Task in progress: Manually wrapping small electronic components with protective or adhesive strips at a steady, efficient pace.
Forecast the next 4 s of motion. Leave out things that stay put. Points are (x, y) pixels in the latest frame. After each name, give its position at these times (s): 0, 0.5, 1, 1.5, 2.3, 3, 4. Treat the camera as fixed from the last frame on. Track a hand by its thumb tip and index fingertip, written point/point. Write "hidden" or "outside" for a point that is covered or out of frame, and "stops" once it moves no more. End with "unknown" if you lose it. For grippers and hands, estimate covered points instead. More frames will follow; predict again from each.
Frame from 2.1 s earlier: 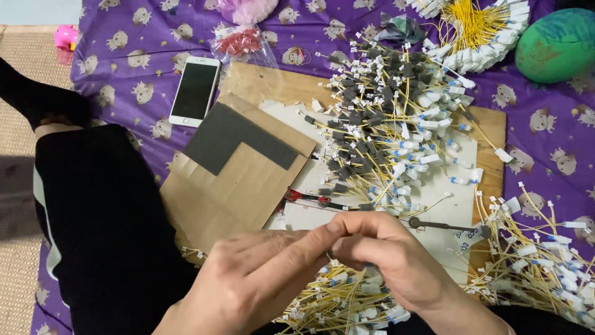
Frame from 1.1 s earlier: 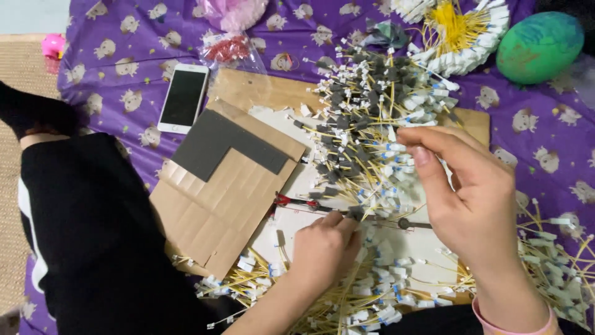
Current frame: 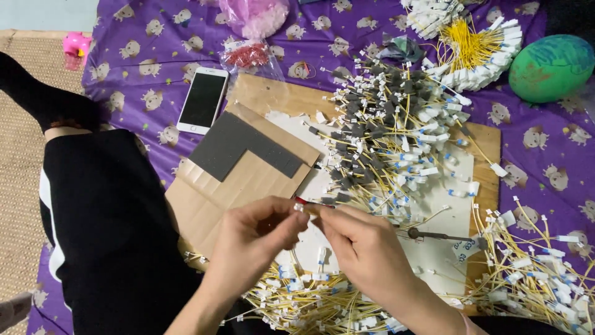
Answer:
yellow wire with white connectors: (313, 214) (311, 204) (314, 207) (312, 209) (315, 206) (317, 207) (329, 213)
small gray foam strip: hidden hidden hidden (217, 160) (303, 223) (315, 210) (321, 217)
left hand: (305, 223)/(309, 217) (288, 196)/(296, 194) (221, 177)/(223, 156) (207, 168)/(224, 151) (299, 236)/(302, 227) (312, 215)/(316, 220) (305, 218)/(323, 217)
right hand: (325, 224)/(309, 210) (323, 209)/(314, 193) (332, 215)/(321, 189) (329, 216)/(318, 192) (331, 215)/(324, 195) (334, 216)/(324, 201) (341, 232)/(335, 222)

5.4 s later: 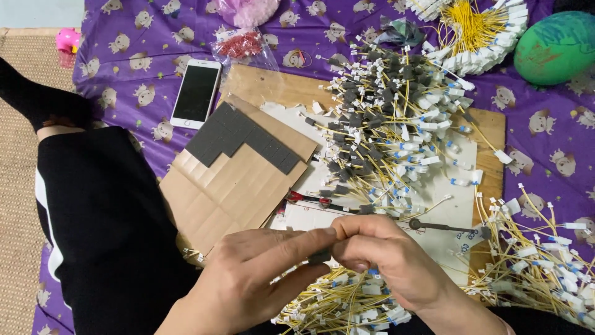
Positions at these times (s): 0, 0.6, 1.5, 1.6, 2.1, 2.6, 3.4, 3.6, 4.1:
small gray foam strip: hidden hidden hidden hidden (204, 160) (205, 156) (192, 149) (215, 169) (295, 233)
left hand: (321, 272)/(331, 233) (312, 254)/(320, 229) (337, 290)/(333, 287) (337, 295)/(335, 292) (281, 187)/(283, 184) (213, 171)/(205, 139) (181, 157)/(204, 139) (239, 205)/(247, 214) (293, 245)/(299, 230)
right hand: (342, 245)/(331, 257) (325, 249)/(323, 258) (349, 240)/(330, 240) (349, 252)/(329, 248) (315, 207)/(308, 199) (325, 209)/(316, 196) (324, 208)/(315, 198) (327, 208)/(317, 196) (327, 212)/(319, 199)

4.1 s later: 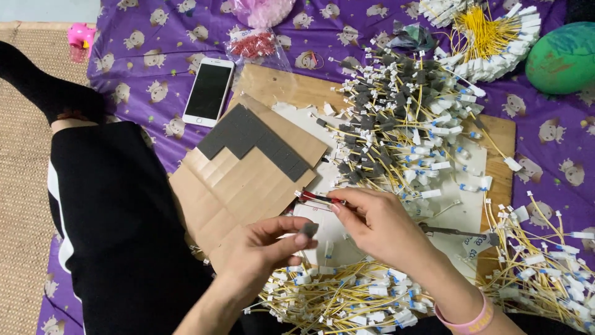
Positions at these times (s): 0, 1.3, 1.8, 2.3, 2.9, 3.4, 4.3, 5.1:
yellow wire with white connectors: (323, 201) (331, 205) (328, 217) (332, 228) (338, 236) (354, 239) hidden hidden
small gray foam strip: (310, 229) (330, 190) (325, 215) (325, 220) (334, 232) hidden hidden hidden
left hand: (304, 242)/(309, 228) (286, 198)/(328, 208) (322, 229)/(319, 188) (303, 205)/(323, 188) (323, 251)/(331, 210) (335, 246)/(346, 235) (358, 268)/(357, 266) (288, 180)/(294, 189)
right hand: (338, 211)/(330, 198) (349, 213)/(342, 203) (345, 226)/(339, 218) (342, 229)/(338, 235) (344, 235)/(334, 245) (346, 248)/(336, 249) (354, 230)/(333, 215) (329, 199)/(322, 193)

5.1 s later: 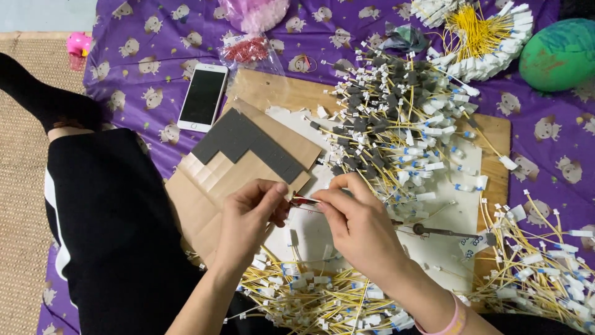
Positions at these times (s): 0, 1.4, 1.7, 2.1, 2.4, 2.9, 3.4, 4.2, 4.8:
yellow wire with white connectors: (310, 203) (312, 206) (314, 208) (314, 208) (316, 209) (318, 207) (321, 212) (320, 224) (315, 238)
small gray foam strip: hidden hidden (278, 233) (309, 217) (314, 212) (315, 208) (318, 210) (314, 222) (310, 231)
left hand: (282, 188)/(288, 195) (244, 200)/(251, 208) (261, 225)/(284, 228) (305, 230)/(309, 224) (310, 222)/(314, 223) (312, 213)/(316, 219) (284, 211)/(325, 219) (313, 236)/(307, 211) (280, 207)/(308, 210)
right hand: (323, 206)/(315, 199) (326, 212)/(314, 200) (328, 216)/(317, 203) (330, 218)/(320, 205) (333, 218)/(321, 207) (333, 218)/(320, 206) (337, 221)/(330, 214) (336, 238)/(330, 229) (334, 241)/(324, 235)

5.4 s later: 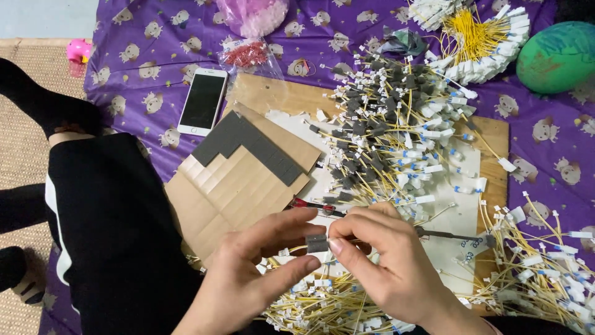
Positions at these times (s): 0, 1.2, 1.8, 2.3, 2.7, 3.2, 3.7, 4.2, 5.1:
brown backing sheet with gray foam: (240, 177) (240, 177) (240, 177) (240, 181) (239, 183) (230, 186) (224, 187) stops
yellow wire with white connectors: hidden (303, 235) (306, 205) (307, 206) (308, 209) stops
small gray foam strip: hidden hidden hidden hidden (207, 158) (194, 160) (228, 208) (302, 221) (307, 214)
left hand: (315, 269)/(316, 216) (294, 252)/(304, 244) (278, 196)/(282, 200) (205, 168)/(198, 142) (204, 166)/(205, 158) (180, 164)/(198, 153) (210, 193)/(232, 200) (295, 229)/(301, 221) (300, 221)/(282, 222)
right hand: (335, 246)/(330, 253) (306, 253)/(287, 222) (321, 212)/(307, 200) (321, 213)/(312, 203) (323, 216)/(313, 208) (324, 214)/(315, 204) (324, 214)/(315, 204) (324, 220)/(316, 209) (323, 221)/(315, 209)

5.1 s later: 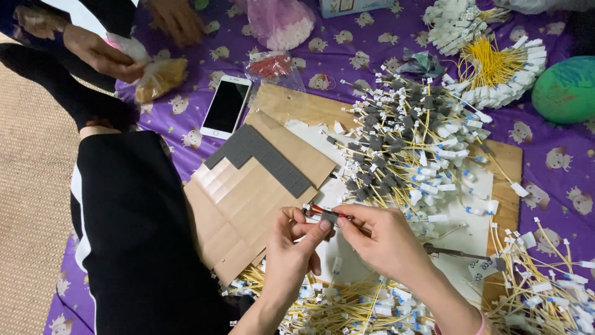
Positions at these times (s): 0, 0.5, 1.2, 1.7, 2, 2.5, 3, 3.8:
yellow wire with white connectors: (331, 216) (334, 215) (334, 230) (331, 241) (338, 242) (362, 249) (382, 188) hidden
small gray foam strip: (328, 219) (331, 215) (329, 238) (327, 234) (331, 236) (352, 206) (369, 182) hidden
left hand: (322, 225)/(303, 224) (331, 219)/(308, 221) (323, 235)/(332, 225) (302, 202)/(325, 205) (308, 213)/(330, 204) (342, 265)/(361, 233) (318, 235)/(326, 220) (355, 261)/(353, 252)
right hand: (343, 226)/(336, 215) (346, 226)/(335, 213) (353, 237)/(346, 228) (349, 249)/(345, 239) (354, 243)/(351, 245) (360, 258)/(352, 267) (385, 193)/(378, 184) (401, 208)/(383, 194)

